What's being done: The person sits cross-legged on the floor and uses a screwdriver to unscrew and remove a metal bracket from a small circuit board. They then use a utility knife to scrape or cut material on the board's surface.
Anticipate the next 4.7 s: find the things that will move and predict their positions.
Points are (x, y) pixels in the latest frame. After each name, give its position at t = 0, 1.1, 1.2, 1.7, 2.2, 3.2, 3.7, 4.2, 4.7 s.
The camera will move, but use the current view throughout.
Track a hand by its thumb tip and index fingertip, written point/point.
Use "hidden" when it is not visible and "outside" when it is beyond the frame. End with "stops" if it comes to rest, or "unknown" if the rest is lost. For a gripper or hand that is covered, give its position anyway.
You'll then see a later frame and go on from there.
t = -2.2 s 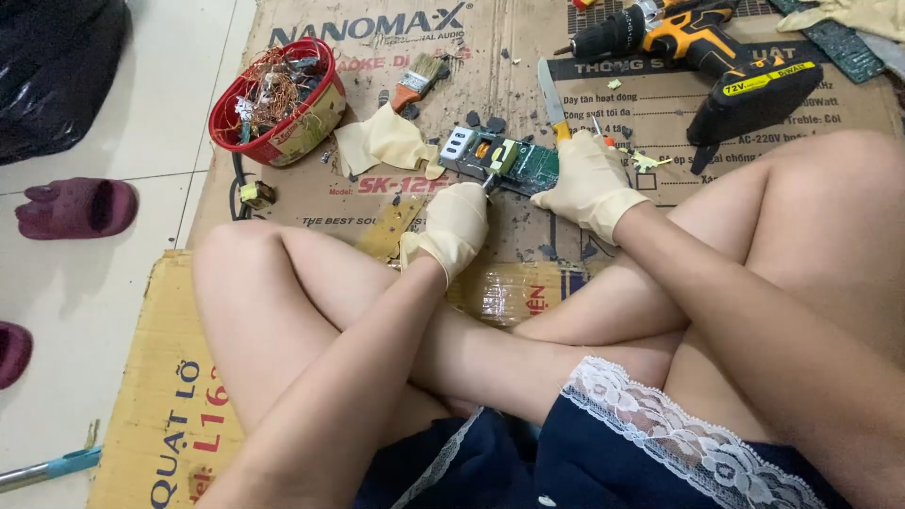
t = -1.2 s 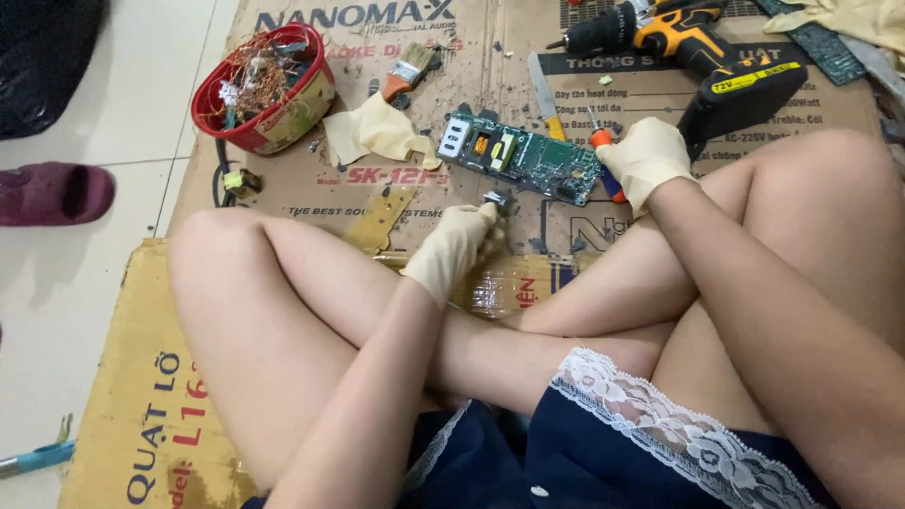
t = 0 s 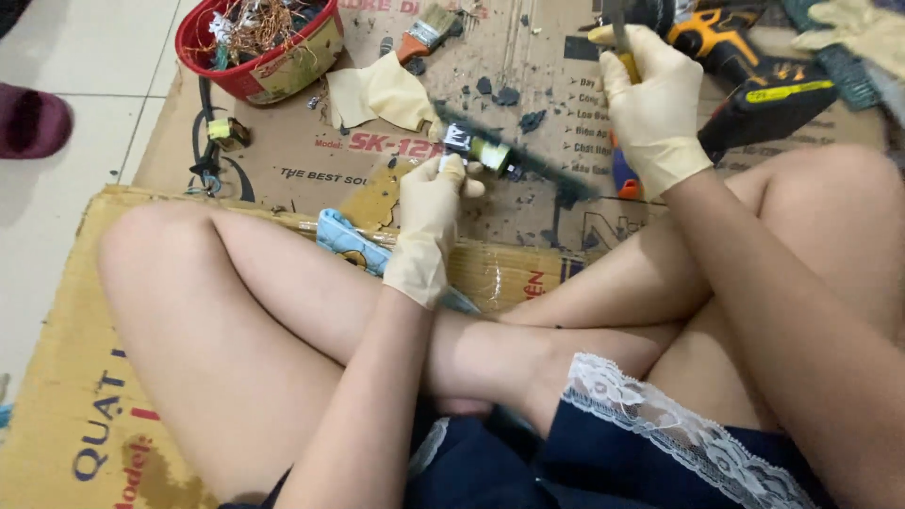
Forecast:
green circuit board: (515, 157) (488, 107) stops
small metal bracket: (454, 148) (392, 156) (392, 155) (395, 154) (389, 156) (458, 156) (447, 151) (485, 173) (509, 189)
yellow-handled knife: (625, 54) (581, 205) (572, 125) (590, 233) (569, 247) (481, 128) (461, 128) (507, 139) (569, 141)
left hand: (458, 154)/(475, 165) (403, 163)/(419, 169) (403, 163)/(420, 171) (405, 160)/(423, 168) (399, 164)/(417, 172) (482, 175)/(470, 173) (469, 168)/(462, 172) (513, 183)/(511, 173) (546, 216)/(518, 205)
right hand: (603, 59)/(597, 43) (537, 183)/(549, 204) (559, 128)/(556, 156) (593, 233)/(627, 239) (567, 258)/(583, 264) (518, 197)/(511, 218) (629, 239)/(643, 233) (533, 118)/(511, 140) (577, 122)/(546, 134)

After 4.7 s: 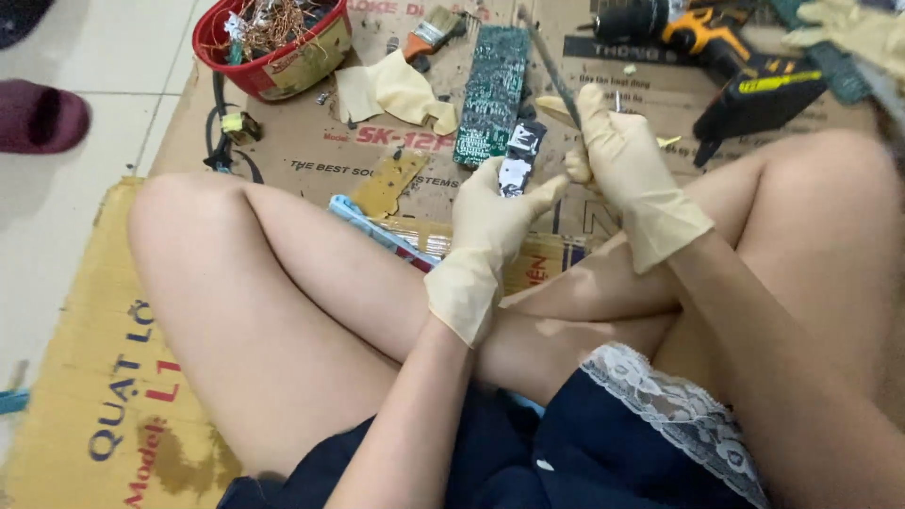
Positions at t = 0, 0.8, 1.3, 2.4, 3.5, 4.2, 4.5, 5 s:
small metal bracket: (518, 163) (501, 156) (505, 171) (517, 160) (507, 161) (515, 134) (518, 139) (505, 183)
yellow-handled knife: (575, 113) (521, 156) (534, 152) (532, 140) (537, 154) (555, 135) (564, 127) (560, 184)
left hand: (553, 187)/(526, 178) (486, 171)/(498, 170) (497, 172)/(503, 170) (513, 165)/(516, 168) (498, 162)/(500, 185) (503, 141)/(520, 155) (501, 155)/(515, 167) (491, 171)/(486, 202)
right hand: (584, 91)/(553, 108) (524, 167)/(517, 121) (529, 160)/(528, 130) (534, 141)/(529, 122) (538, 171)/(530, 129) (601, 119)/(602, 77) (574, 146)/(561, 103) (569, 200)/(534, 151)

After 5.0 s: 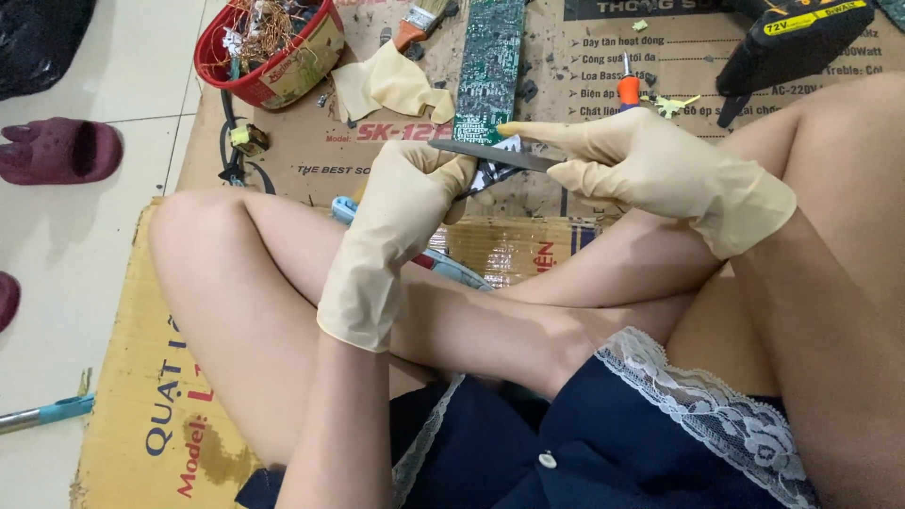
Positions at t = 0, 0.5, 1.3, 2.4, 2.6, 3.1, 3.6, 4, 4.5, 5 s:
small metal bracket: (491, 170) (480, 171) (477, 129) (529, 177) (528, 175) (535, 172) (534, 176) (528, 183) (511, 191) (484, 191)
yellow-handled knife: (544, 165) (540, 169) (580, 128) (539, 139) (538, 138) (551, 117) (551, 145) (547, 147) (568, 114) (549, 137)
left hand: (473, 159)/(473, 191) (484, 181)/(484, 193) (470, 142)/(482, 156) (541, 183)/(541, 158) (541, 186)/(543, 161) (547, 199)/(547, 170) (541, 189)/(541, 167) (536, 198)/(537, 171) (511, 191)/(529, 184) (476, 162)/(503, 159)
right hand: (553, 182)/(515, 133) (542, 185)/(509, 138) (574, 98)/(535, 97) (546, 154)/(530, 104) (540, 150)/(527, 104) (545, 140)/(535, 99) (551, 157)/(535, 95) (549, 165)/(529, 122) (560, 142)/(552, 85) (547, 156)/(537, 174)

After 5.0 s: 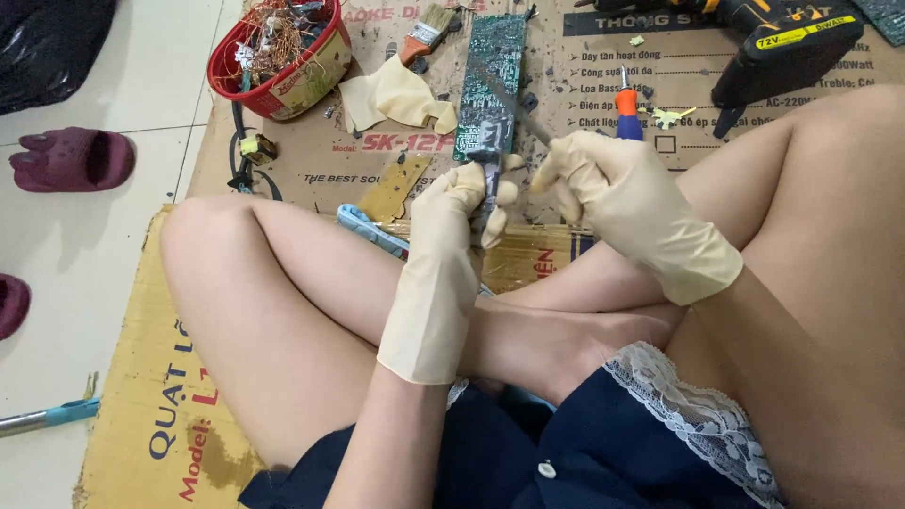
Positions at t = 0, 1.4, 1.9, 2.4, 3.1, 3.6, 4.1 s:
yellow-handled knife: (549, 143) (521, 178) (528, 161) (518, 168) (522, 159) (522, 159) (514, 179)
left hand: (478, 167)/(505, 165) (478, 193)/(479, 194) (489, 187)/(494, 194) (476, 174)/(483, 183) (482, 187)/(484, 190) (480, 186)/(483, 194) (475, 190)/(478, 200)
right hand: (547, 161)/(537, 179) (512, 190)/(496, 123) (528, 171)/(522, 130) (530, 181)/(511, 122) (520, 175)/(509, 113) (517, 184)/(508, 120) (521, 189)/(511, 126)

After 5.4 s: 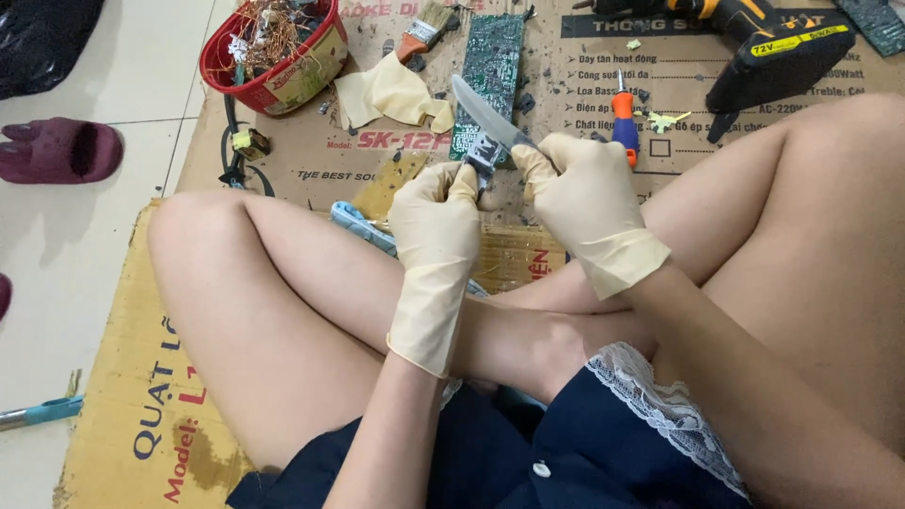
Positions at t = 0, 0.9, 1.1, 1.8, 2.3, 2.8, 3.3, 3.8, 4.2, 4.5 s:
small metal bracket: (481, 160) (480, 173) (477, 179) (484, 174) (478, 171) (488, 166) (484, 168) (478, 186) (478, 168) (476, 170)
yellow-handled knife: (525, 147) (512, 164) (516, 176) (517, 160) (548, 140) (523, 149) (522, 158) (516, 177) (530, 141) (519, 173)
left hand: (470, 167)/(474, 171) (472, 173)/(481, 177) (469, 177)/(480, 181) (476, 175)/(483, 183) (478, 180)/(489, 190) (487, 164)/(492, 166) (476, 166)/(479, 173) (472, 188)/(485, 200) (473, 177)/(482, 182) (460, 171)/(465, 177)
right hand: (515, 151)/(533, 177) (513, 166)/(529, 183) (513, 171)/(527, 184) (505, 171)/(514, 190) (535, 154)/(536, 171) (519, 160)/(505, 111) (523, 169)/(526, 184) (513, 189)/(515, 196) (532, 151)/(518, 171) (521, 174)/(522, 109)

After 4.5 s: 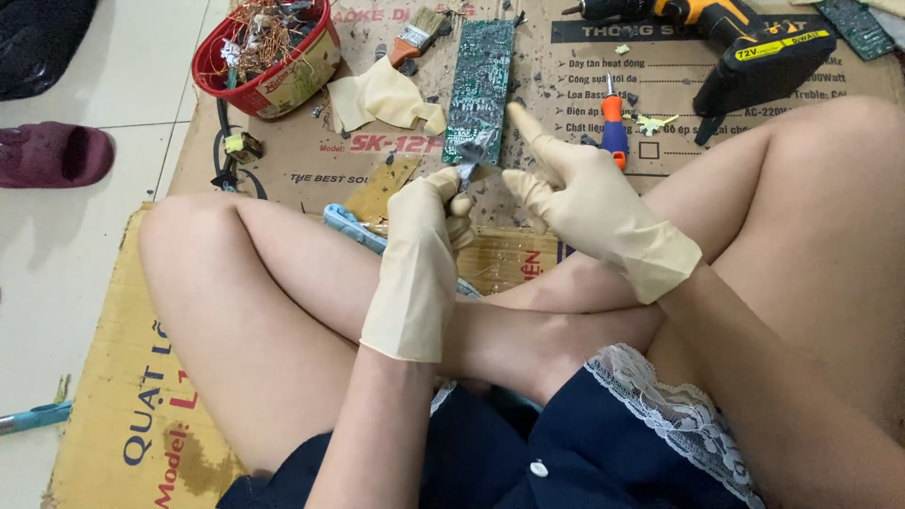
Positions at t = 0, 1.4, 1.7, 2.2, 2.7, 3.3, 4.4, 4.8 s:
small metal bracket: (465, 174) (468, 180) (465, 180) (476, 182) (482, 192) (495, 195) (493, 177) (485, 208)
yellow-handled knife: (506, 177) (501, 188) (501, 182) (512, 179) (535, 119) (500, 181) (567, 119) (567, 119)
left hand: (450, 176)/(454, 182) (448, 184)/(455, 189) (448, 178)/(454, 182) (453, 180)/(461, 182) (454, 191)/(463, 194) (471, 202)/(477, 208) (469, 183)/(471, 194) (473, 208)/(479, 220)
right hand: (508, 178)/(509, 114) (488, 192)/(475, 151) (491, 192)/(471, 149) (521, 186)/(479, 145) (517, 126)/(512, 103) (513, 189)/(508, 184) (598, 141)/(626, 136) (600, 122)/(617, 126)

